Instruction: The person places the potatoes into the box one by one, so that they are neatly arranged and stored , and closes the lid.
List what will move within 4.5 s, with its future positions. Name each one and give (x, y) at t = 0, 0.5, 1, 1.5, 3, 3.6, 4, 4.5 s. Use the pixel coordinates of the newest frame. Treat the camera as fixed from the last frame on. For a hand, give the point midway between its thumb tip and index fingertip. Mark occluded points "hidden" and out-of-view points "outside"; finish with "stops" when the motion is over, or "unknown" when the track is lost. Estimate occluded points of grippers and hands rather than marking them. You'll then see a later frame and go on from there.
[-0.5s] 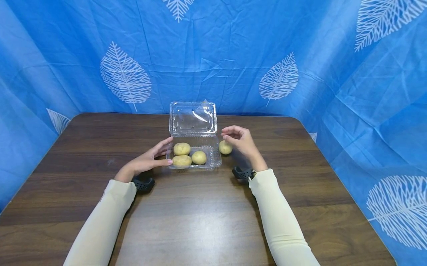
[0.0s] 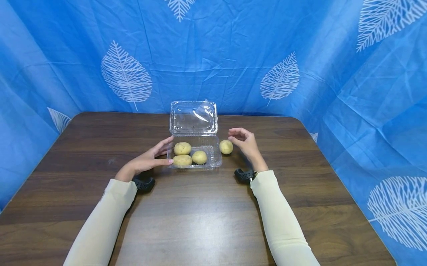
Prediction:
small yellow potato: (226, 147) (226, 147) (226, 147) (226, 147) (224, 140) (216, 140) (212, 140) (209, 141)
right hand: (231, 135) (229, 140) (227, 145) (227, 146) (225, 139) (218, 139) (213, 139) (209, 140)

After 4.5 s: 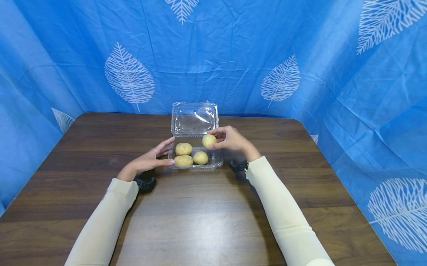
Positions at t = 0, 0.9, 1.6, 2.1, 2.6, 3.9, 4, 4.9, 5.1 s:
small yellow potato: (209, 141) (203, 144) (201, 145) (200, 144) (205, 148) stops
right hand: (210, 141) (204, 143) (203, 143) (204, 143) (206, 142) (218, 127) (218, 128) (219, 131) (218, 132)

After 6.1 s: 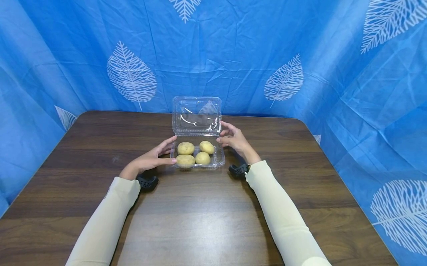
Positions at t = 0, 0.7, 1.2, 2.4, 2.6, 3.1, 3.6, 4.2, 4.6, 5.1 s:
clear plastic hinged box lid: (197, 115) (198, 116) (198, 119) (198, 128) (198, 129) (198, 134) (198, 140) (197, 147) stops
left hand: (177, 148) (177, 149) (178, 149) (174, 143) (173, 140) (169, 134) (172, 138) (173, 148) stops
right hand: (220, 131) (221, 133) (222, 135) (226, 137) (227, 134) (228, 132) (224, 137) (223, 148) stops

